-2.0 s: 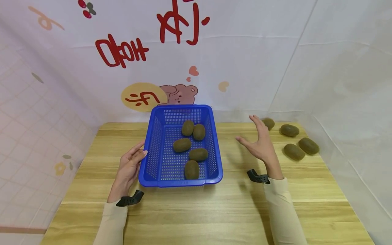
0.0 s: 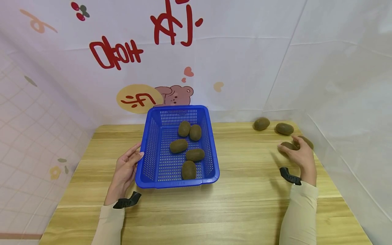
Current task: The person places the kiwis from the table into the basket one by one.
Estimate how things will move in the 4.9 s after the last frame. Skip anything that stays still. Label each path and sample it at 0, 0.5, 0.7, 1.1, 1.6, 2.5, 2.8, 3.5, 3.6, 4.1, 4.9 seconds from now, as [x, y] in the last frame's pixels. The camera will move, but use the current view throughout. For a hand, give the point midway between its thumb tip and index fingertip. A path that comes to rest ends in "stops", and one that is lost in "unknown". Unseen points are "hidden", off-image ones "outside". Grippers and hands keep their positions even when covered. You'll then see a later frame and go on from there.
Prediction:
brown kiwi: [288, 148] [289, 148] [289, 148] [287, 148] [284, 144] [278, 136] [272, 135] [259, 133] [257, 133] [245, 133] [228, 131]
right hand: [288, 140] [290, 146] [290, 146] [288, 146] [285, 142] [279, 133] [274, 132] [260, 131] [258, 131] [245, 131] [228, 130]

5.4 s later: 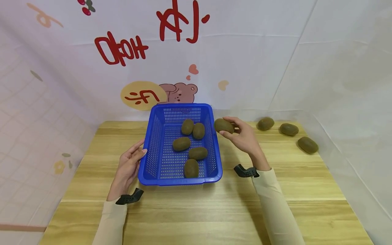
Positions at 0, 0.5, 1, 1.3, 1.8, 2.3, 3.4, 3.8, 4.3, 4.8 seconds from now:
brown kiwi: [224, 127] [212, 125] [204, 126] [190, 142] stops
right hand: [223, 125] [210, 123] [201, 125] [202, 126] [213, 123] [231, 119] [267, 118] [280, 120] unknown

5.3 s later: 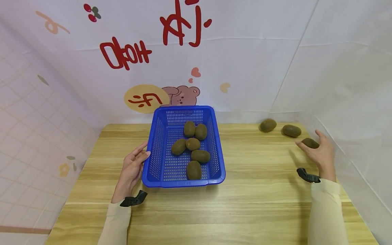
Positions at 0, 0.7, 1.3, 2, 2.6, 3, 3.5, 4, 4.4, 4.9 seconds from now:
brown kiwi: [310, 144] [310, 145] [306, 144] [296, 141] [287, 137] [280, 136] [274, 135] [265, 133] [256, 132] [241, 130]
right hand: [311, 136] [314, 143] [308, 142] [298, 139] [289, 135] [282, 133] [275, 133] [265, 132] [257, 131] [241, 130]

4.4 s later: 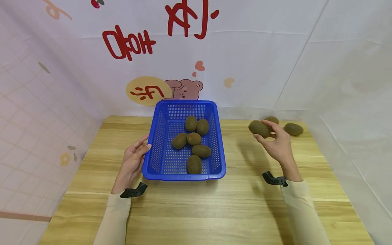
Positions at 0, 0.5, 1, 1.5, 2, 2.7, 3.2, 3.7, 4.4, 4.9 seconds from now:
brown kiwi: [259, 129] [244, 127] [226, 128] [206, 133] [191, 141] [178, 168] stops
right hand: [260, 128] [243, 127] [225, 128] [203, 134] [193, 137] [207, 130] [222, 124] [237, 120] [261, 116] [276, 116]

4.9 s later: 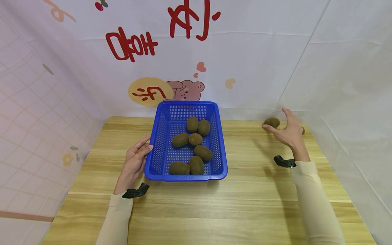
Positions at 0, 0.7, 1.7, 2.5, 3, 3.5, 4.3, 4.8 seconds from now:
brown kiwi: [303, 131] [303, 131] [296, 130] [294, 132] [287, 133] [280, 133] [265, 130] [253, 127]
right hand: [277, 116] [291, 120] [295, 126] [293, 128] [286, 129] [279, 130] [263, 128] [252, 127]

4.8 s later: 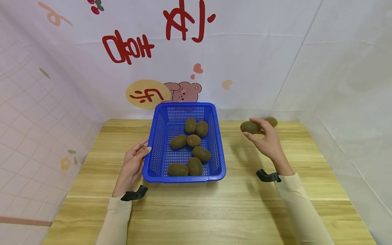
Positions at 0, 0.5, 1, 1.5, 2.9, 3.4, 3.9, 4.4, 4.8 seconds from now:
brown kiwi: [250, 127] [237, 125] [221, 125] [202, 133] [168, 155] stops
right hand: [249, 127] [235, 125] [217, 126] [198, 134] [201, 132] [217, 125] [232, 122] [246, 121] [255, 121]

